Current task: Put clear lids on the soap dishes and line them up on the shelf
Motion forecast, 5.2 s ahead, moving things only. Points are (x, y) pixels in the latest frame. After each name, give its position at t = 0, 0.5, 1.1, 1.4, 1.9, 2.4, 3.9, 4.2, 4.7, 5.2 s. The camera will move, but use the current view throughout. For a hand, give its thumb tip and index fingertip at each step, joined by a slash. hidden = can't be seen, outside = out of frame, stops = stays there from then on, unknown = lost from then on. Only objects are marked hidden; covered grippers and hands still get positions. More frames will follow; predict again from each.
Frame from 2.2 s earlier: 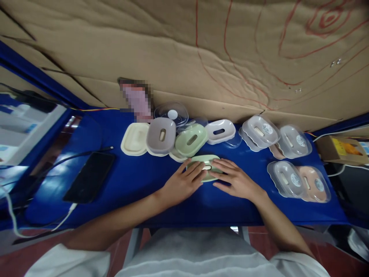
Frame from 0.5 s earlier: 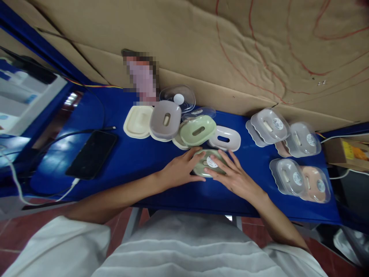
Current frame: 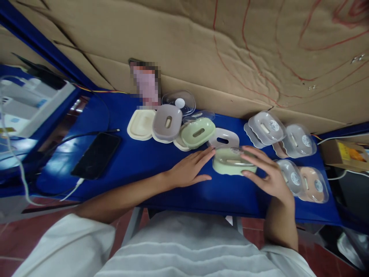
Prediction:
green soap dish: (234, 163) (241, 141) stops
clear lid with sticker: (235, 157) (243, 137) stops
green soap dish: (198, 132) (198, 132) (205, 142) (207, 142) (210, 145) (211, 156) (187, 172) (186, 176) (182, 176) (186, 172)
cream soap dish tray: (180, 144) (180, 144) (180, 144) (180, 144) (186, 140) (181, 181) (179, 180) (178, 184) (173, 185) (174, 181)
clear lid with sticker: (201, 116) (201, 116) (201, 116) (201, 116) (201, 116) (201, 116) (201, 116) (201, 116) (198, 128) (198, 143)
pale lavender soap dish: (224, 140) (222, 145) (218, 172) (218, 168) (218, 168) (212, 177) stops
left hand: (211, 179)/(217, 152) (209, 167)/(217, 151) (200, 161)/(206, 155) (198, 158)/(204, 154) (195, 162)/(200, 149) (179, 191)/(187, 179) (175, 191)/(179, 176) (175, 192)/(177, 177) (171, 193)/(172, 180) (177, 188)/(170, 164)
right hand: (242, 172)/(239, 156) (247, 149)/(252, 137) (235, 153)/(234, 144) (218, 175)/(216, 167) (214, 175)/(212, 157) (212, 173)/(206, 169) (196, 187)/(183, 183) (217, 177)/(215, 158) (213, 140)/(201, 126) (202, 156)/(197, 134)

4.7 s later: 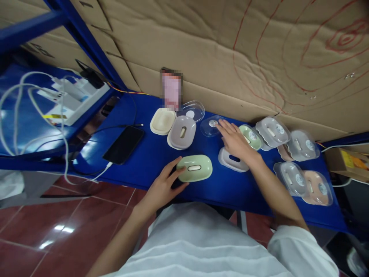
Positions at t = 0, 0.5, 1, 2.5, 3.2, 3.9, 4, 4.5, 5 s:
green soap dish: (194, 168) (199, 165) (198, 168) (202, 156) (220, 134) stops
clear lid with sticker: (213, 126) (212, 138) (198, 164) (204, 155) (220, 131) stops
mauve soap dish: (182, 132) (182, 132) (182, 132) (182, 132) (182, 144) (199, 183) (204, 179) (192, 171) (193, 172)
cream soap dish tray: hidden hidden hidden hidden (183, 143) (180, 155) (179, 162) (192, 171) (193, 172)
left hand: (185, 182)/(187, 170) (190, 178)/(186, 155) (190, 180)/(190, 159) (201, 171)/(201, 164) (182, 162)/(185, 151) (173, 171)/(173, 167) (168, 180)/(171, 175) (182, 186)/(186, 168) (186, 137)/(189, 128)
right hand: (224, 138)/(214, 125) (214, 151)/(210, 132) (201, 180)/(193, 165) (231, 173)/(232, 157) (227, 172)/(221, 159) (208, 199)/(204, 187) (213, 193)/(209, 184) (203, 186)/(192, 181) (201, 188)/(193, 183)

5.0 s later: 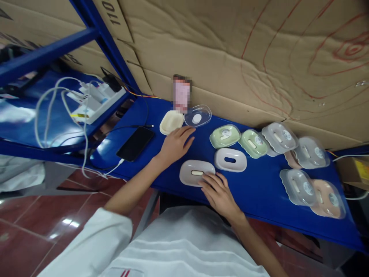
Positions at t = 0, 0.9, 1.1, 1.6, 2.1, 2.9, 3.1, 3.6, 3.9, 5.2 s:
mauve soap dish: (197, 173) (201, 171) (202, 174) (199, 172) (200, 172) (230, 130) stops
clear lid with sticker: (198, 116) (202, 180) (202, 173) (200, 170) (201, 170) (231, 128) (233, 125) stops
pale lavender soap dish: (231, 160) (231, 160) (231, 160) (231, 160) (231, 160) (231, 160) (231, 160) (234, 168) (236, 164) (225, 175)
cream soap dish tray: (171, 122) (171, 122) (171, 122) (171, 122) (171, 122) (171, 122) (171, 122) (171, 122) (171, 122) (219, 173)
clear lid with sticker: hidden (197, 121) (197, 121) (197, 121) (197, 121) (197, 121) (197, 121) (192, 138) (198, 160) (186, 146)
left hand: (192, 139)/(195, 130) (192, 168)/(196, 171) (188, 167)/(195, 159) (191, 184)/(196, 167) (192, 184)/(197, 167) (229, 143)/(221, 125) (234, 140)/(224, 120) (191, 153)/(194, 148) (193, 177)/(198, 171) (205, 185)/(212, 170)
right hand: (205, 189)/(198, 184) (207, 193)/(203, 185) (202, 189)/(205, 172) (201, 186)/(204, 166) (203, 186)/(204, 167) (224, 185)/(222, 172) (224, 185)/(222, 171) (233, 182)/(228, 172) (234, 177)/(231, 169) (223, 188)/(218, 182)

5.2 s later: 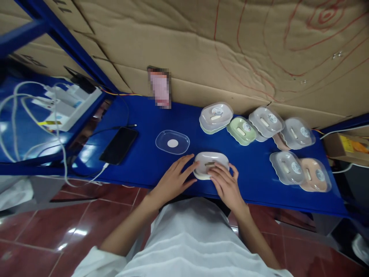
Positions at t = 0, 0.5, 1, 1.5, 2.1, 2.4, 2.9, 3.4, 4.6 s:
pale lavender soap dish: (211, 165) (208, 166) (205, 161) (203, 161) (205, 161) (201, 152) (184, 135) (191, 127) (191, 128)
clear lid with sticker: (172, 142) (172, 142) (207, 167) (204, 161) (206, 160) (202, 150) (183, 130) (192, 122) (192, 122)
left hand: (195, 178)/(200, 162) (188, 169)/(191, 158) (181, 171)/(188, 176) (196, 176)/(198, 159) (197, 174)/(202, 160) (195, 164)/(198, 151) (180, 143)/(177, 130) (190, 133)/(188, 121) (190, 133)/(189, 122)
right hand: (213, 178)/(207, 174) (211, 180)/(203, 175) (204, 186)/(218, 166) (213, 175)/(205, 161) (213, 176)/(207, 161) (208, 165)/(203, 150) (233, 145)/(231, 137) (220, 125)/(220, 102) (223, 132)/(226, 115)

